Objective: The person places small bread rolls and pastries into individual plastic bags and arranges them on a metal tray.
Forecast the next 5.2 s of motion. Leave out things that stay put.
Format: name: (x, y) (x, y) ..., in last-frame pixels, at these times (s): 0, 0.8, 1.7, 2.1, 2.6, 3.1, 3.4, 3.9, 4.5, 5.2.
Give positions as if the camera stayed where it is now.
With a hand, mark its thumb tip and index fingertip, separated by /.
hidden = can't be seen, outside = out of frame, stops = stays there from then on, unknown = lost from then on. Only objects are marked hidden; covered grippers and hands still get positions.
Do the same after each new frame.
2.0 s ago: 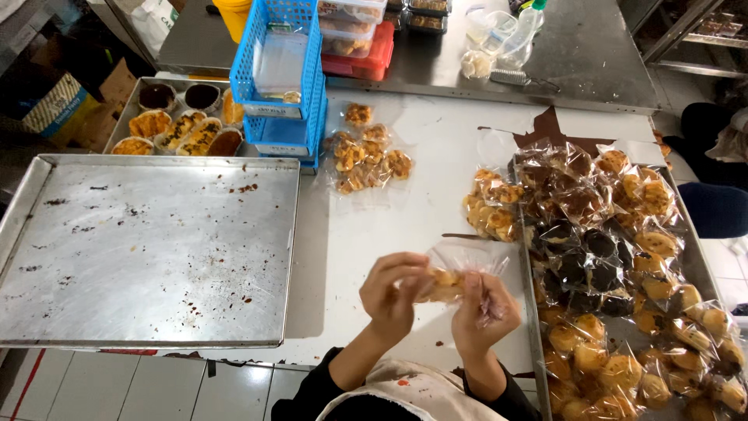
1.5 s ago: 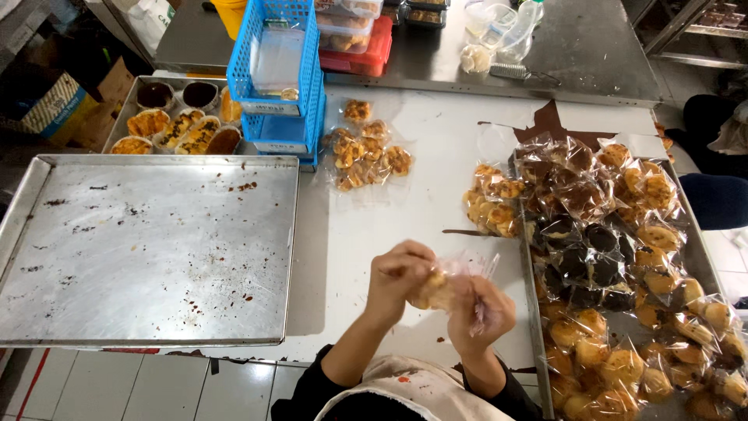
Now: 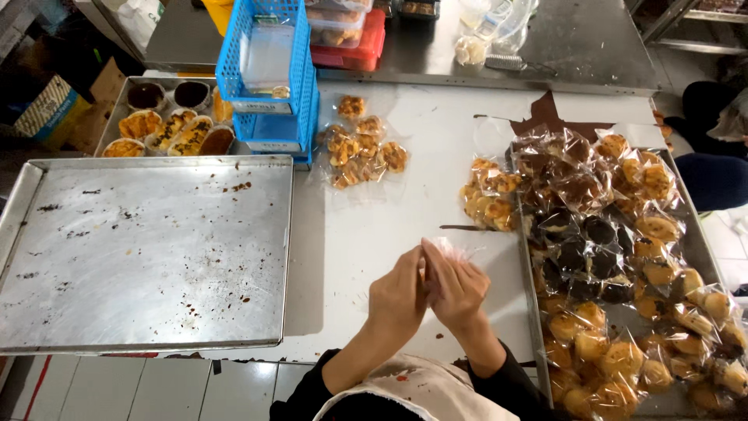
bagged golden pastry: hidden (437, 273) (413, 277) (390, 240) (415, 274) (415, 259) (406, 230) (395, 219) (519, 182) (530, 191)
bagged golden pastry: (393, 157) (393, 157) (393, 157) (393, 157) (393, 157) (393, 157) (393, 157) (393, 157) (393, 157) (424, 230)
bunch of thin plastic strips: (450, 254) hidden (489, 247) (475, 261) (456, 278) (489, 280) (466, 278) (443, 248) (487, 210) (485, 245)
left hand: (423, 279)/(418, 247) (426, 288)/(433, 250) (400, 253)/(395, 238) (401, 240)/(394, 234) (403, 243)/(412, 241) (394, 250)/(393, 251) (378, 245)/(378, 254) (366, 228)/(362, 237) (375, 173)/(375, 166) (427, 175)/(433, 182)
right hand: (430, 263)/(432, 246) (452, 235)/(452, 228) (504, 220)/(493, 223) (403, 269)/(412, 247) (429, 281)/(423, 275) (459, 255)/(452, 256) (442, 255)/(443, 259) (425, 239)/(430, 248) (471, 202)/(471, 199) (435, 232)/(449, 204)

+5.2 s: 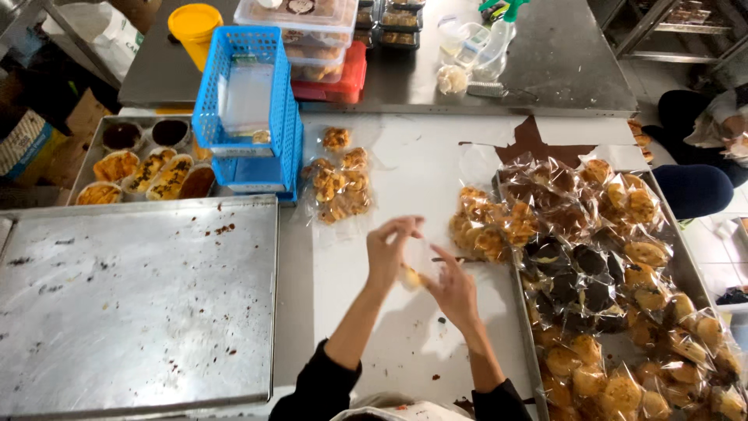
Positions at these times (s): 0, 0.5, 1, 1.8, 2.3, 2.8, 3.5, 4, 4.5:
bagged golden pastry: (410, 277) (421, 325) (449, 361) (413, 363) (417, 354) (421, 346) (343, 301) (399, 336) (400, 327)
bunch of thin plastic strips: (474, 294) (474, 345) (479, 359) (487, 383) (487, 333) (486, 288) (467, 319) (454, 338) (482, 332)
left hand: (410, 223)/(417, 228) (397, 329)/(416, 289) (418, 363)/(428, 355) (376, 342)/(390, 333) (405, 348)/(405, 327) (408, 323)/(395, 306) (381, 296)/(374, 306) (380, 304)/(396, 307) (389, 314)/(403, 315)
right hand: (422, 279)/(435, 248) (445, 320)/(444, 309) (491, 344)/(486, 349) (466, 349)/(460, 340) (422, 347)/(425, 335) (508, 269)/(496, 277) (386, 323)/(394, 299) (420, 326)/(413, 314) (447, 306)/(439, 308)

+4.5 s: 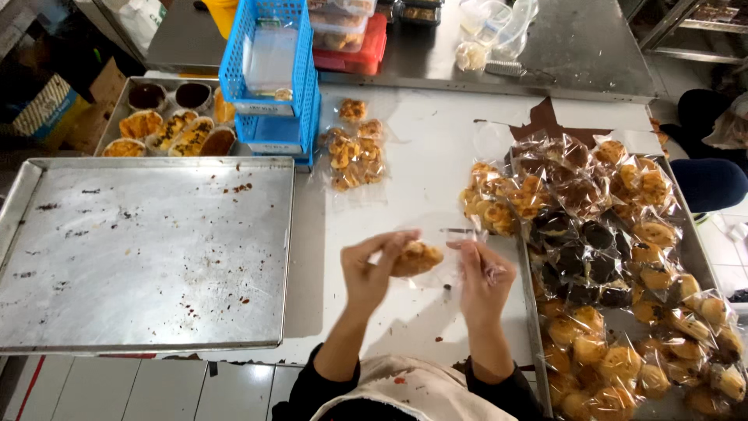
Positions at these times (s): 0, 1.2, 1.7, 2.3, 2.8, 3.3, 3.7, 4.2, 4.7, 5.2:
bagged golden pastry: (415, 257) (478, 193) (447, 231) stops
bagged golden pastry: (342, 151) (342, 151) (342, 151) (418, 255) (414, 251) (410, 247) (323, 235) (396, 257) (407, 261) (392, 222)
bunch of thin plastic strips: (491, 272) (488, 200) (447, 220) (469, 258) (483, 251) (497, 243) (508, 238) (445, 265) (478, 276) (455, 268)
left hand: (406, 243)/(419, 245) (386, 192)/(370, 178) (329, 159)/(325, 164) (385, 230)/(383, 205) (424, 277)/(422, 251) (398, 242)/(398, 222) (352, 223)/(352, 222) (381, 243)/(366, 233) (385, 240)/(386, 241) (363, 247)/(370, 251)
right hand: (459, 249)/(451, 251) (474, 189)/(470, 205) (431, 215)/(434, 210) (447, 237)/(438, 235) (429, 263)/(434, 248) (493, 186)/(487, 192) (517, 209)/(511, 215) (416, 253)/(411, 250) (455, 250)/(449, 247) (432, 244)/(429, 254)

